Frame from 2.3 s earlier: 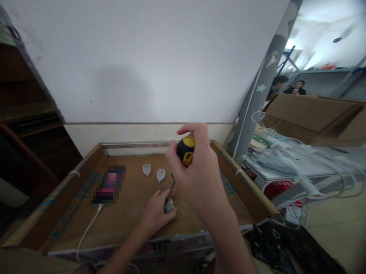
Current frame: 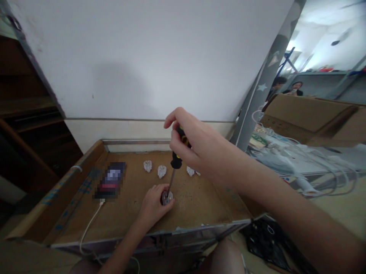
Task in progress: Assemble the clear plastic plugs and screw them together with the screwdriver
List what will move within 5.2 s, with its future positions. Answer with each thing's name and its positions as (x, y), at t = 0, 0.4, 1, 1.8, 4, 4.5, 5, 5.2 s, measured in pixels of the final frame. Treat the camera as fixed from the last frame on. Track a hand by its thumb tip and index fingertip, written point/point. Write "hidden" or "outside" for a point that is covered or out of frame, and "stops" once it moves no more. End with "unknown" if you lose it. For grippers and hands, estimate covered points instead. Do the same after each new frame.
black and yellow screwdriver: (177, 156) (184, 156) (182, 154) (187, 165) (188, 161) (190, 160) (196, 161) (195, 162)
left hand: (171, 199)/(171, 189) (171, 199)/(170, 187) (171, 199)/(170, 183) (160, 186)/(164, 176) unknown
right hand: (172, 136)/(164, 129) (185, 157)/(176, 142) (178, 156)/(170, 140) (175, 167)/(183, 158) (178, 153)/(188, 149) (180, 155)/(190, 151) (192, 150)/(189, 135) (191, 154)/(185, 133)

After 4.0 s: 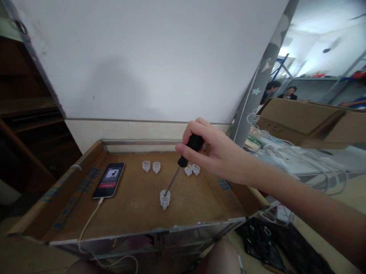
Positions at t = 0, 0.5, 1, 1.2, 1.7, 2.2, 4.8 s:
right hand: (176, 148)/(185, 146) (178, 150)/(187, 148) (189, 147)/(187, 133) (189, 150)/(184, 131) (189, 150)/(185, 132) (189, 151)/(184, 132) (175, 125)/(183, 136)

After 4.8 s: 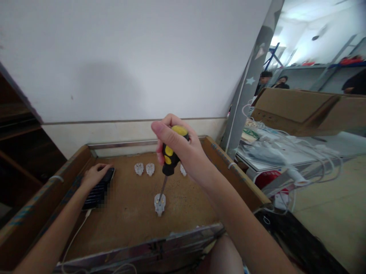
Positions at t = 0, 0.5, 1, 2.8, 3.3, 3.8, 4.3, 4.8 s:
black and yellow screwdriver: (170, 161) (167, 152) (160, 152) (179, 159) (175, 159) (179, 155) (173, 158) (161, 149)
white plastic plug body: (160, 203) (160, 203) (160, 203) (160, 203) (160, 203) (160, 203) (160, 203) (161, 195)
right hand: (148, 126)/(163, 139) (153, 118)/(158, 122) (145, 124)/(148, 120) (165, 112)/(171, 130) (152, 126)/(163, 126) (161, 121)/(171, 123) (176, 126)/(163, 120) (147, 117)/(151, 118)

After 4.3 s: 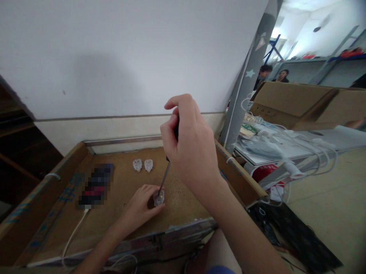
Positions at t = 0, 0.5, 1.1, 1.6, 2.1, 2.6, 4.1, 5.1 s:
black and yellow screwdriver: (170, 152) (159, 144) (166, 140) (171, 144) (166, 149) stops
white plastic plug body: (159, 198) (157, 191) (154, 189) (155, 191) (154, 192) (155, 190) (157, 188) (160, 186)
left hand: (162, 204)/(163, 190) (164, 193)/(166, 183) (163, 191)/(160, 184) (163, 196)/(160, 181) (162, 195)/(160, 181) (161, 193)/(159, 181) (161, 194)/(159, 179) (160, 189)/(158, 176)
right hand: (172, 119)/(159, 113) (142, 110)/(146, 111) (161, 132)/(157, 121) (170, 147)/(158, 131) (161, 151)/(149, 127) (167, 153)/(152, 130) (164, 148)/(156, 137) (166, 150)/(153, 139)

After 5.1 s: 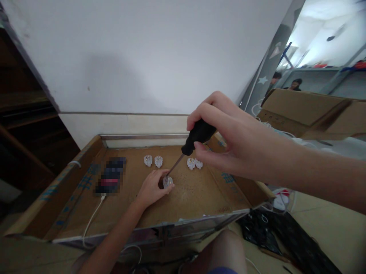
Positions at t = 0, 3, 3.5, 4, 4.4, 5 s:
black and yellow screwdriver: (192, 144) (192, 187) stops
clear plug cover: hidden (167, 184) (168, 183) (171, 181) (173, 174) (169, 170)

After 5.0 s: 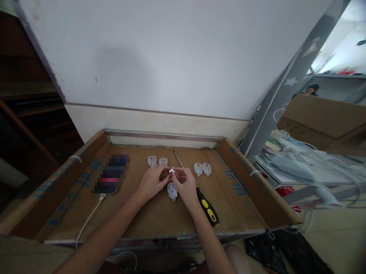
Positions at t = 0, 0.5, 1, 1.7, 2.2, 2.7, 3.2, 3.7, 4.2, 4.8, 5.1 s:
brass plug pin: hidden hidden (166, 178) (165, 177) (165, 179) (165, 179) (165, 179) (165, 179) (165, 169) (173, 173) (172, 173)
left hand: (169, 175)/(170, 172) (168, 173)/(167, 173) (162, 171)/(163, 171) (161, 173)/(162, 172) (163, 171)/(163, 171) (167, 171)/(168, 170) (168, 173)/(170, 171) (161, 177)/(164, 174) (162, 172)/(164, 169) (170, 176)/(172, 175) (168, 175)/(170, 175)
right hand: (174, 175)/(174, 170) (174, 173)/(173, 172) (181, 171)/(180, 168) (176, 174)/(179, 170) (177, 170)/(180, 163) (174, 170)/(176, 164) (174, 171)/(174, 167) (181, 168)/(182, 164) (179, 169)/(179, 165) stops

